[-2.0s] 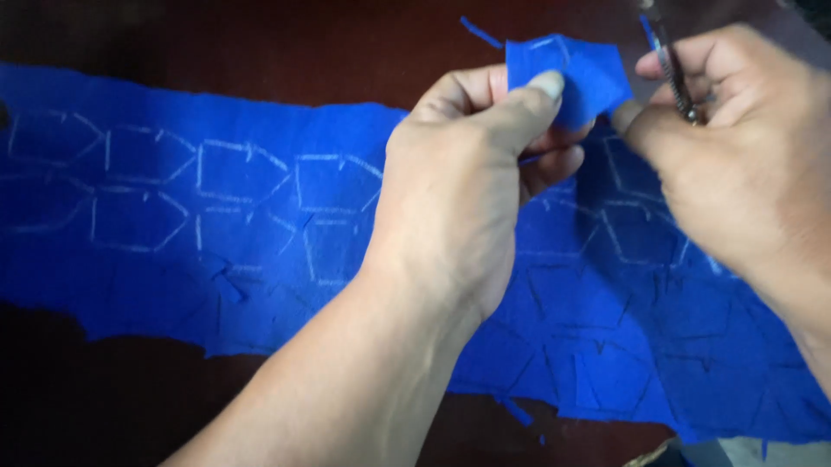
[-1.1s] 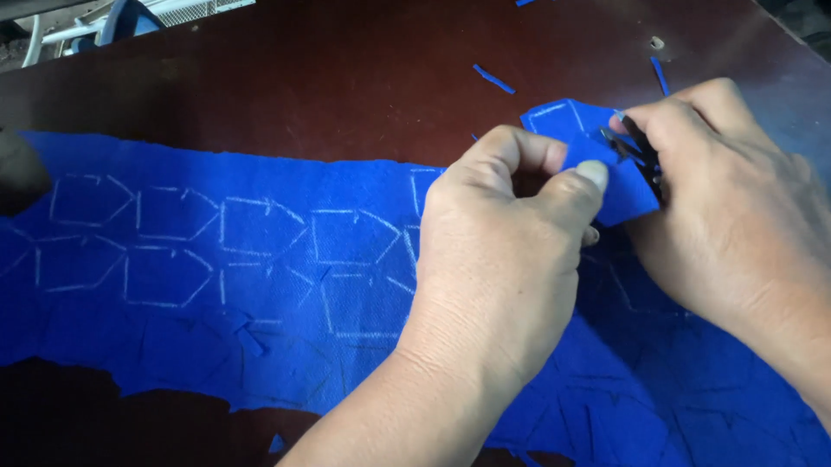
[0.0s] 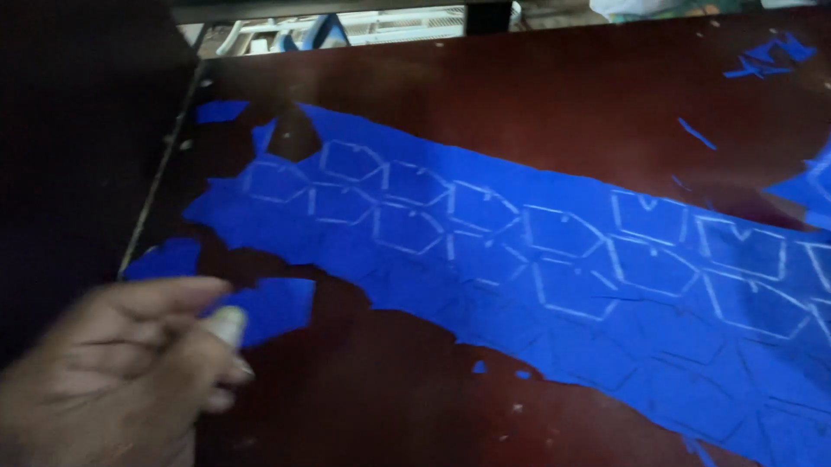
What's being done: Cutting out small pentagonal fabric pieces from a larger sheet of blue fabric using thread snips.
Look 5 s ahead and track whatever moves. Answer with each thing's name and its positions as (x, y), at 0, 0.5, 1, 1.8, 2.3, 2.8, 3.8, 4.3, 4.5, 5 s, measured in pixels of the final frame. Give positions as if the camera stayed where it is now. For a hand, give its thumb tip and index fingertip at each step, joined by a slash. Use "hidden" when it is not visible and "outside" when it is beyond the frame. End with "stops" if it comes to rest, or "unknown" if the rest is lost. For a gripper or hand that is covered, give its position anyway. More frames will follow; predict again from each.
black thread snips: hidden hidden hidden hidden hidden (828, 256) outside outside outside outside
blue fabric pentagon: (266, 309) (233, 302) hidden hidden hidden hidden hidden hidden hidden hidden
blue fabric piece with one chalk outline: (808, 184) (812, 195) (815, 206) hidden hidden (685, 299) (812, 298) outside outside outside
small blue fabric cutout: (222, 112) (222, 112) (222, 112) (222, 112) (156, 193) (131, 254) hidden hidden hidden hidden
pile of blue fabric cutouts: (164, 259) (164, 259) (190, 280) (159, 252) stops
left hand: (230, 308)/(214, 288) (151, 343)/(172, 294) (235, 323)/(199, 279) (161, 187)/(183, 161) (175, 194)/(161, 170) (186, 244)/(161, 199) (396, 314)/(368, 243) (478, 325)/(442, 251) (804, 368)/(711, 244) outside

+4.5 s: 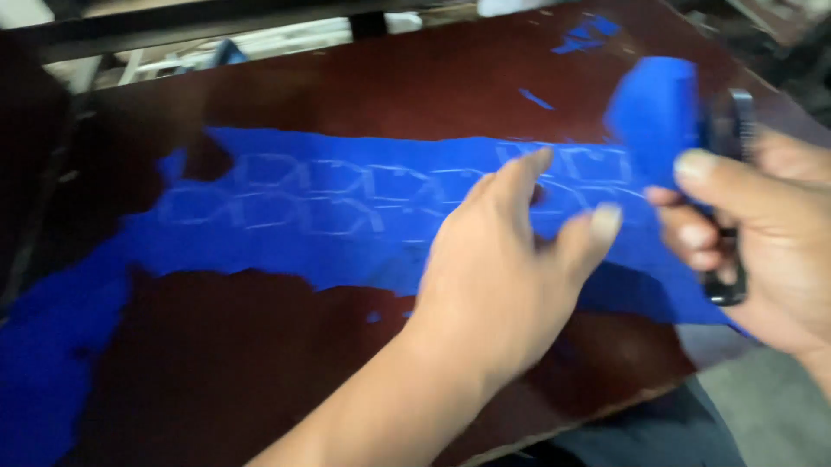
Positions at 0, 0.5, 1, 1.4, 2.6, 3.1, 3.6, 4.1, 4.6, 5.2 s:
black thread snips: (727, 208) (784, 185) (783, 249) (797, 218) (769, 269) (759, 255) (750, 242) (742, 211) (737, 210) (730, 213)
blue fabric piece with one chalk outline: (656, 119) (728, 123) (696, 145) (704, 145) (715, 148) (639, 160) (683, 139) (662, 120) (657, 118) (643, 122)
left hand: (599, 214)/(541, 158) (803, 152)/(709, 181) (688, 169)/(668, 154) (688, 153)/(655, 174) (654, 190)/(645, 198) (646, 191)/(635, 210) (664, 156)/(654, 158) (642, 149)/(627, 158) (636, 143)/(627, 152) (623, 128)/(612, 140)
right hand: (685, 160)/(681, 185) (703, 176)/(735, 171) (807, 148)/(762, 171) (749, 163)/(789, 160) (743, 187)/(771, 214) unknown

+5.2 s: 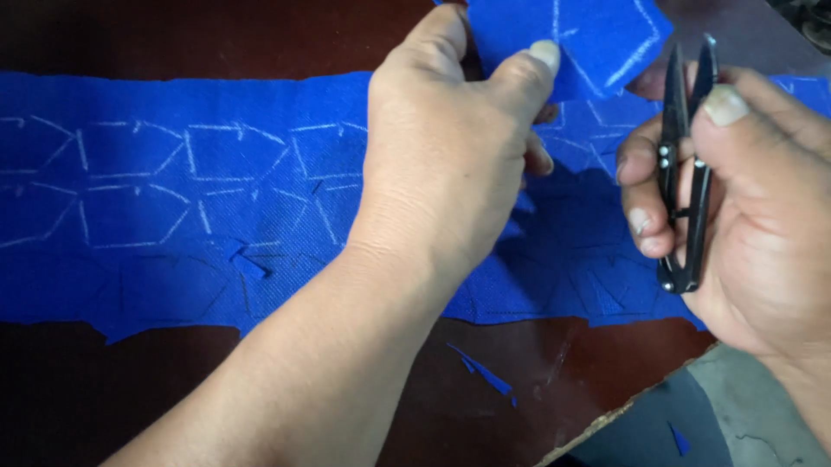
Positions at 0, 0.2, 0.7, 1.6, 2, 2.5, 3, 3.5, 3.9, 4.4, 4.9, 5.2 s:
black thread snips: (684, 169) (688, 167) (686, 175) (686, 178) (683, 169) (677, 179) (691, 174) (687, 172) (703, 151) (691, 165) stops
blue fabric piece with one chalk outline: (571, 39) (579, 43) (564, 42) (598, 19) (585, 1) (604, 10) (615, 20) (618, 26) (607, 31) (620, 33) (608, 35) (614, 47)
left hand: (543, 50)/(528, 72) (555, 71)/(533, 89) (544, 81)/(515, 78) (587, 50)/(577, 57) (581, 43)/(563, 59) (588, 41)/(570, 59) (579, 60)/(577, 66) (594, 38)/(572, 63) (585, 43)/(571, 59) (588, 46)/(537, 20) (579, 50)/(572, 59) (585, 58)/(570, 47)
right hand: (704, 98)/(648, 100) (707, 95)/(656, 121) (700, 113)/(640, 124) (707, 116)/(655, 133) (711, 98)/(648, 101) (690, 108)/(637, 142) (709, 101)/(660, 132) (704, 101)/(659, 125) (736, 72)/(686, 90) (706, 88)/(666, 147) (705, 93)/(663, 153) (697, 95)/(673, 152)

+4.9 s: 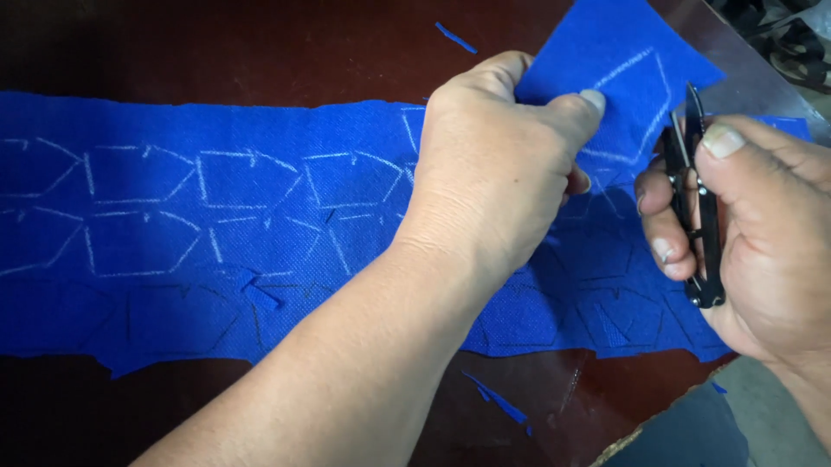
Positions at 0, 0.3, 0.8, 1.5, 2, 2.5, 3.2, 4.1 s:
black thread snips: (695, 195) (695, 197) (694, 200) (695, 197) (697, 198) (694, 201) (704, 201) (736, 185)
blue fabric piece with one chalk outline: (619, 80) (624, 91) (627, 91) (637, 99) (637, 100) (634, 109) (635, 119) (654, 130)
left hand: (593, 93)/(583, 99) (599, 102)/(580, 86) (598, 102)/(541, 58) (609, 109)/(586, 133) (617, 118)/(595, 138) (619, 127)/(617, 131) (625, 137)/(621, 143) (653, 132)/(627, 120)
right hand: (707, 135)/(666, 189) (699, 136)/(675, 188) (691, 131)/(675, 182) (692, 130)/(679, 192) (693, 130)/(672, 197) (690, 133)/(677, 193) (697, 124)/(673, 182) (694, 141)/(723, 134)

